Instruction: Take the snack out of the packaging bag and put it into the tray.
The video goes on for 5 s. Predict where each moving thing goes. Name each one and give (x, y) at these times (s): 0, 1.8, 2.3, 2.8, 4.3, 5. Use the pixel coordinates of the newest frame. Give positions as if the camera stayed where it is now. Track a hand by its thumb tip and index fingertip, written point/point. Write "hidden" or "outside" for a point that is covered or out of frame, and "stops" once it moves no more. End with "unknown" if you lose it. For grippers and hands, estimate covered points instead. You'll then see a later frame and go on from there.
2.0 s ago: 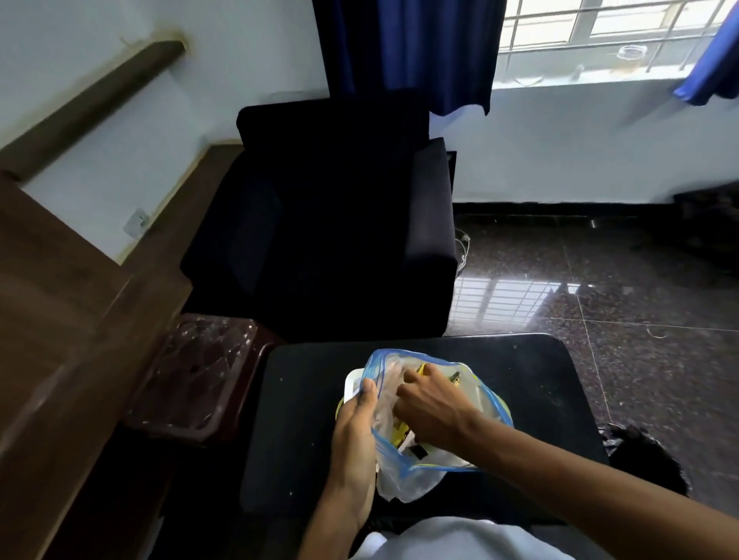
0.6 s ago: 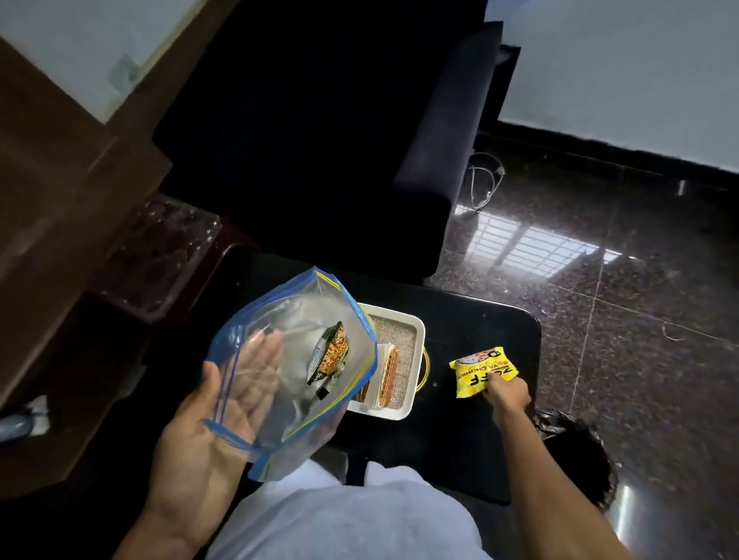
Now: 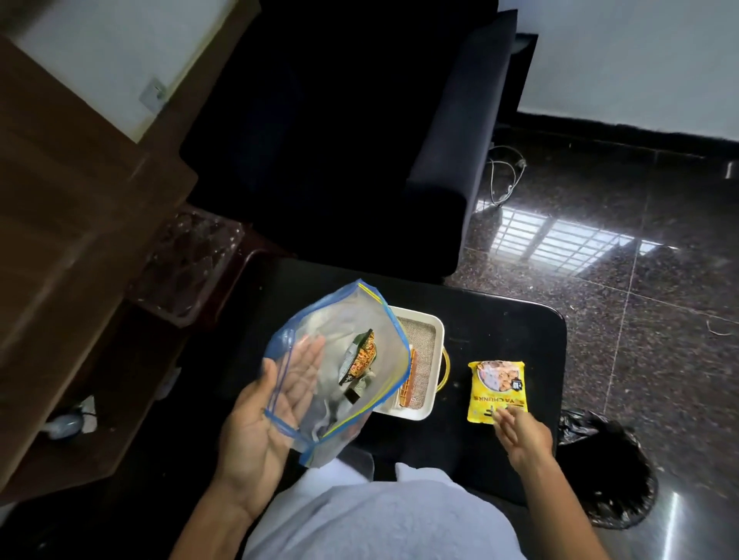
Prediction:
clear zip bag with blue seal: (338, 372) (264, 357) (282, 368) (299, 379) (271, 359) (311, 398)
green snack packet: (359, 359) (514, 334) (503, 350) stops
brown Mixture snack packet: hidden (272, 386) hidden hidden (325, 356) (478, 417)
left hand: (274, 357)/(323, 346) (211, 338)/(254, 326) unknown
right hand: (507, 408)/(500, 409) (510, 338)/(512, 340) (505, 349)/(508, 359) (508, 384)/(506, 395) (325, 371)/(331, 360) (483, 419)/(493, 410)

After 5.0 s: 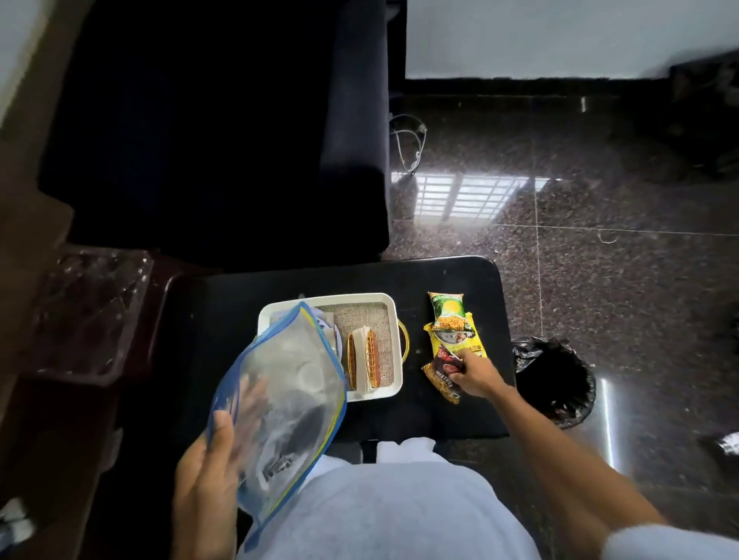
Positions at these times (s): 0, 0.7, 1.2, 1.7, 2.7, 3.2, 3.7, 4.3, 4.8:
clear zip bag with blue seal: (283, 416) (315, 430) (322, 388) (349, 424) (547, 399) (591, 394) (585, 383) (543, 379) (548, 382)
left hand: (221, 411)/(258, 384) (262, 429)/(303, 403) (164, 375)/(252, 359) (251, 408)/(239, 390) (601, 408)/(536, 347) (625, 402)/(615, 382) (597, 388)/(587, 380) (559, 394)/(547, 388) (551, 393)/(553, 384)
right hand: (451, 375)/(457, 363) (432, 364)/(436, 334) (364, 359)/(359, 362) (402, 419)/(426, 384) (582, 415)/(580, 394) (627, 410)/(635, 376) (599, 400)/(601, 385) (561, 396)/(561, 383) (549, 382)/(547, 374)

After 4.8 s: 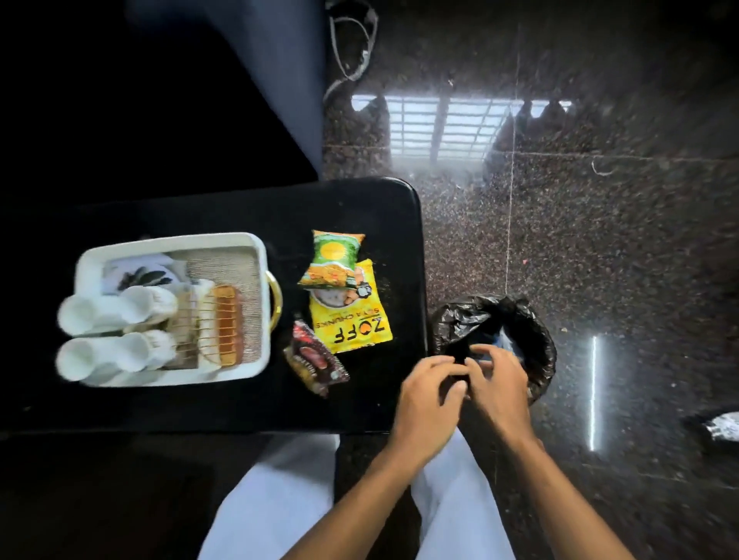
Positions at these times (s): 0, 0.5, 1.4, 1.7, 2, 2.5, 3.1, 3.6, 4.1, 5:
green snack packet: (333, 261) (333, 261) (333, 261) (333, 261) (333, 261) (333, 261) (333, 261) (333, 261) (328, 253) (144, 223)
brown Mixture snack packet: (314, 358) (308, 359) (30, 376) outside outside (76, 256) (93, 256) stops
left hand: (458, 383)/(467, 370) (254, 386)/(264, 367) (25, 390)/(35, 336) outside outside (53, 258)/(53, 255) (28, 252)/(37, 242) (147, 243)/(158, 236) (303, 252)/(310, 246) (136, 242)/(134, 215)
right hand: (472, 363)/(473, 350) (312, 368)/(332, 353) outside/(14, 361) outside outside (62, 255)/(89, 244) (76, 255)/(113, 236) (281, 258)/(302, 256) (332, 254)/(355, 257) (110, 232)/(123, 181)

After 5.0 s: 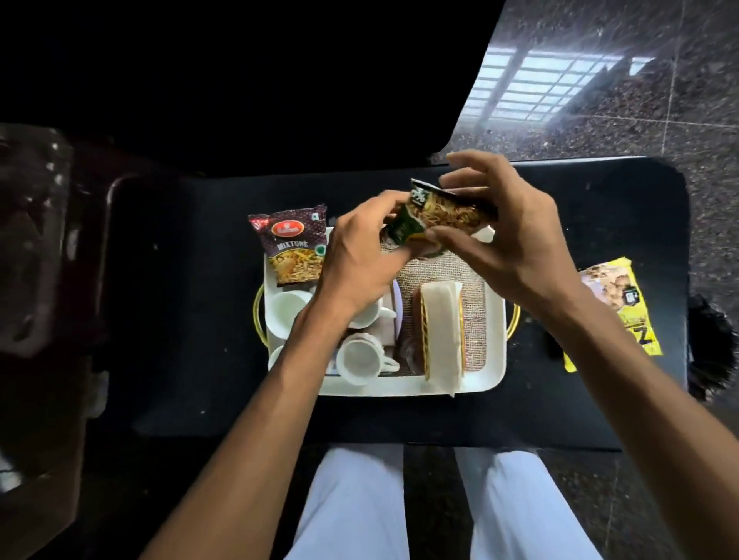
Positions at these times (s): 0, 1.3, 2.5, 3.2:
yellow Zoff soya chunks packet: (614, 312) (614, 312) (589, 254) (462, 231)
green snack packet: (436, 216) (373, 231) stops
left hand: (431, 241)/(412, 203) (508, 270)/(502, 238) (541, 249)/(575, 214) (429, 236)/(420, 218)
right hand: (431, 232)/(454, 162) (538, 281)/(544, 265) (588, 248)/(581, 222) (474, 229)/(492, 214)

